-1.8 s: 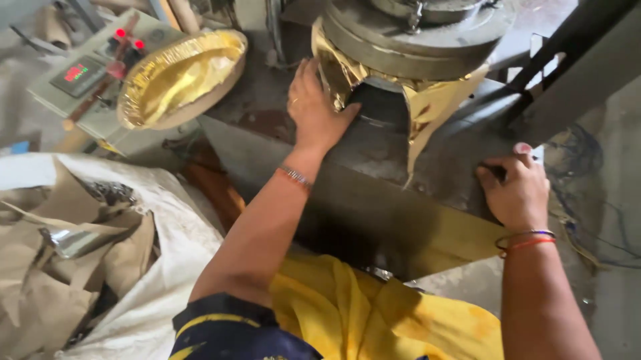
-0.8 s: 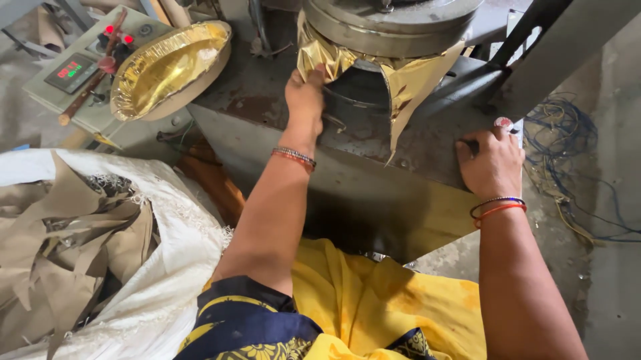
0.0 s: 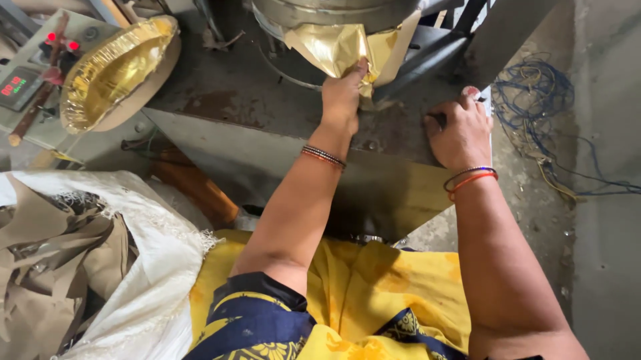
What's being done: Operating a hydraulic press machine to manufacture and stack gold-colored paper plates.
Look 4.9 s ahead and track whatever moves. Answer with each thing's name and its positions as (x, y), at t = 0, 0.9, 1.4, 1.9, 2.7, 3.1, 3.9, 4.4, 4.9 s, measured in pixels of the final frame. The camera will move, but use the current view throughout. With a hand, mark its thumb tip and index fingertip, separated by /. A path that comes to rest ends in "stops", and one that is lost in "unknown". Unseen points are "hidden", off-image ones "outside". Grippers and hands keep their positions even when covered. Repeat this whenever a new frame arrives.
gold foil paper offcut: (351, 50) outside (19, 263) hidden hidden hidden hidden hidden hidden
gold paper plate: hidden hidden hidden hidden (340, 76) (287, 138) (142, 77) (121, 86) (121, 86)
gold foil paper offcut: hidden hidden hidden hidden hidden (400, 55) (400, 55) (356, 33) (358, 16)
left hand: (365, 61)/(367, 62) (7, 258)/outside (121, 237)/(75, 222) (108, 218)/(85, 210) (191, 209)/(175, 182) (245, 195)/(257, 184) (134, 114)/(120, 110) (286, 87)/(244, 46) (270, 75)/(228, 49)
right hand: (426, 121)/(433, 113) (395, 146)/(399, 137) unknown

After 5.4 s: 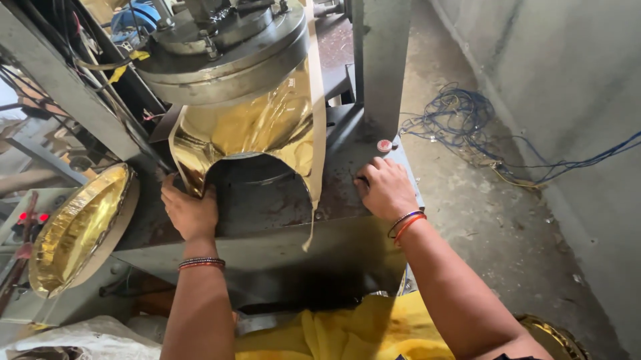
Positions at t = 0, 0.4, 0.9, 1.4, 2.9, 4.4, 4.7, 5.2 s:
gold foil paper offcut: (255, 130) (248, 130) (234, 138) (218, 152) (214, 160) (269, 137) (274, 130) hidden
left hand: (213, 187)/(170, 176) (211, 186)/(168, 174) (202, 178)/(160, 167) (200, 182)/(160, 172) (186, 167)/(192, 170) (284, 154)/(287, 153) (293, 144)/(301, 148) unknown
right hand: (357, 183)/(361, 178) (355, 182)/(357, 177) (346, 182)/(349, 175) (340, 182)/(344, 177) (337, 180)/(340, 173) (341, 181)/(345, 175) stops

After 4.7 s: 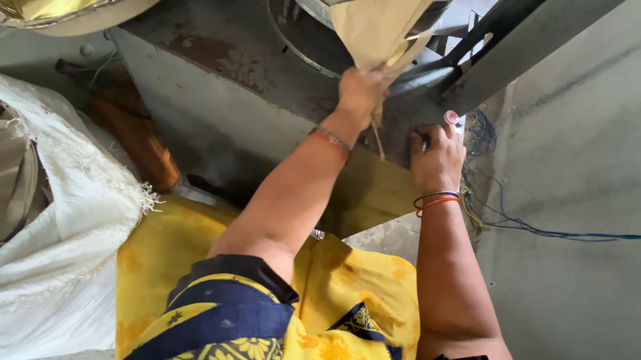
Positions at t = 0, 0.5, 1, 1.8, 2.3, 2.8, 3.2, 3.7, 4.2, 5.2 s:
gold paper plate: hidden hidden hidden outside (306, 122) (297, 211) (281, 210) (272, 210) (262, 209) hidden
right hand: (414, 136)/(421, 133) (408, 135)/(415, 131) (408, 133)/(415, 128) (413, 130)/(422, 123) (415, 128)/(424, 122) (303, 266)/(299, 249) (300, 250)/(302, 245) (320, 226)/(320, 211) (309, 237)/(312, 235) (425, 155)/(428, 152)

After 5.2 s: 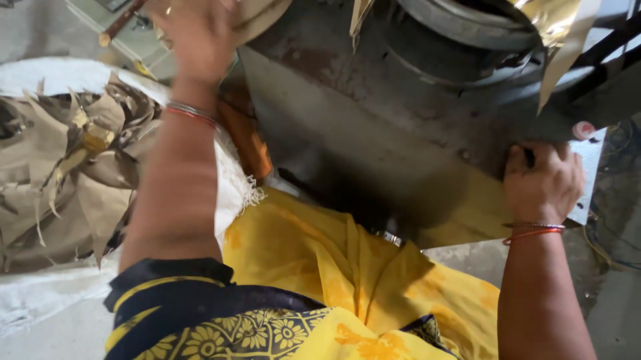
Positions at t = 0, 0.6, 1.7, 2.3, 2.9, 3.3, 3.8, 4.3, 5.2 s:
gold foil paper offcut: (556, 30) (556, 30) (371, 5) (516, 45) (516, 45) (516, 45) outside (386, 26) (444, 141)
right hand: (520, 159)/(526, 156) (515, 150)/(522, 148) (514, 162)/(519, 158) (504, 151)/(514, 145) (510, 147)/(530, 134) (491, 154)/(513, 136) (501, 161)/(527, 144) (502, 164)/(526, 147) (488, 164)/(511, 147)

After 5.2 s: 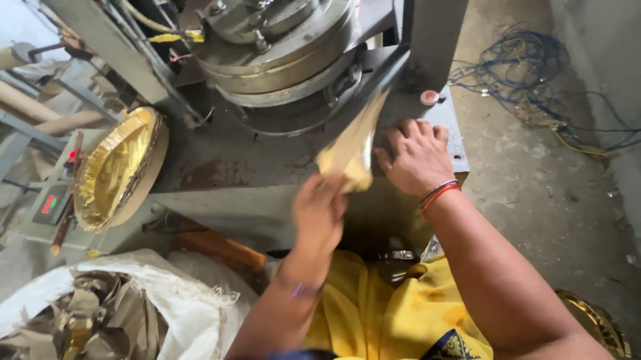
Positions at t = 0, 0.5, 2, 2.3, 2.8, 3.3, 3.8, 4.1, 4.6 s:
gold paper plate: hidden hidden (81, 239) outside outside stops
gold foil paper offcut: hidden hidden (275, 98) (275, 98) (275, 98) (275, 98) (283, 78) stops
right hand: (380, 154)/(390, 130) (374, 151)/(381, 130) (379, 165)/(387, 158) unknown

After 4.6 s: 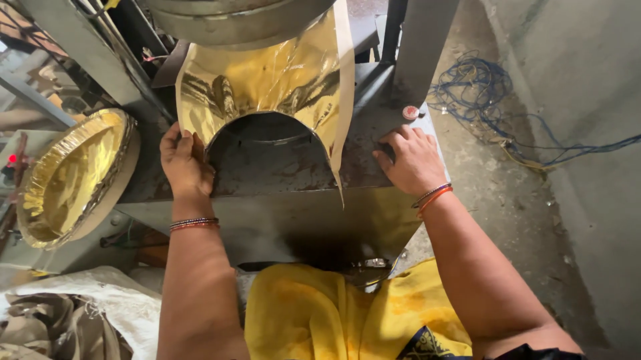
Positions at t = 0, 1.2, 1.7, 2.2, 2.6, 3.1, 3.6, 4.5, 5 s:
gold foil paper offcut: (268, 85) (291, 110) (287, 107) (284, 112) (297, 105) (286, 114) (314, 114) outside outside
left hand: (187, 132)/(180, 124) (186, 147)/(184, 138) (189, 146)/(186, 140) (200, 131)/(203, 130) (210, 113)/(211, 115) (247, 137)/(256, 135) (317, 122)/(303, 115) outside (93, 334)/(40, 330)

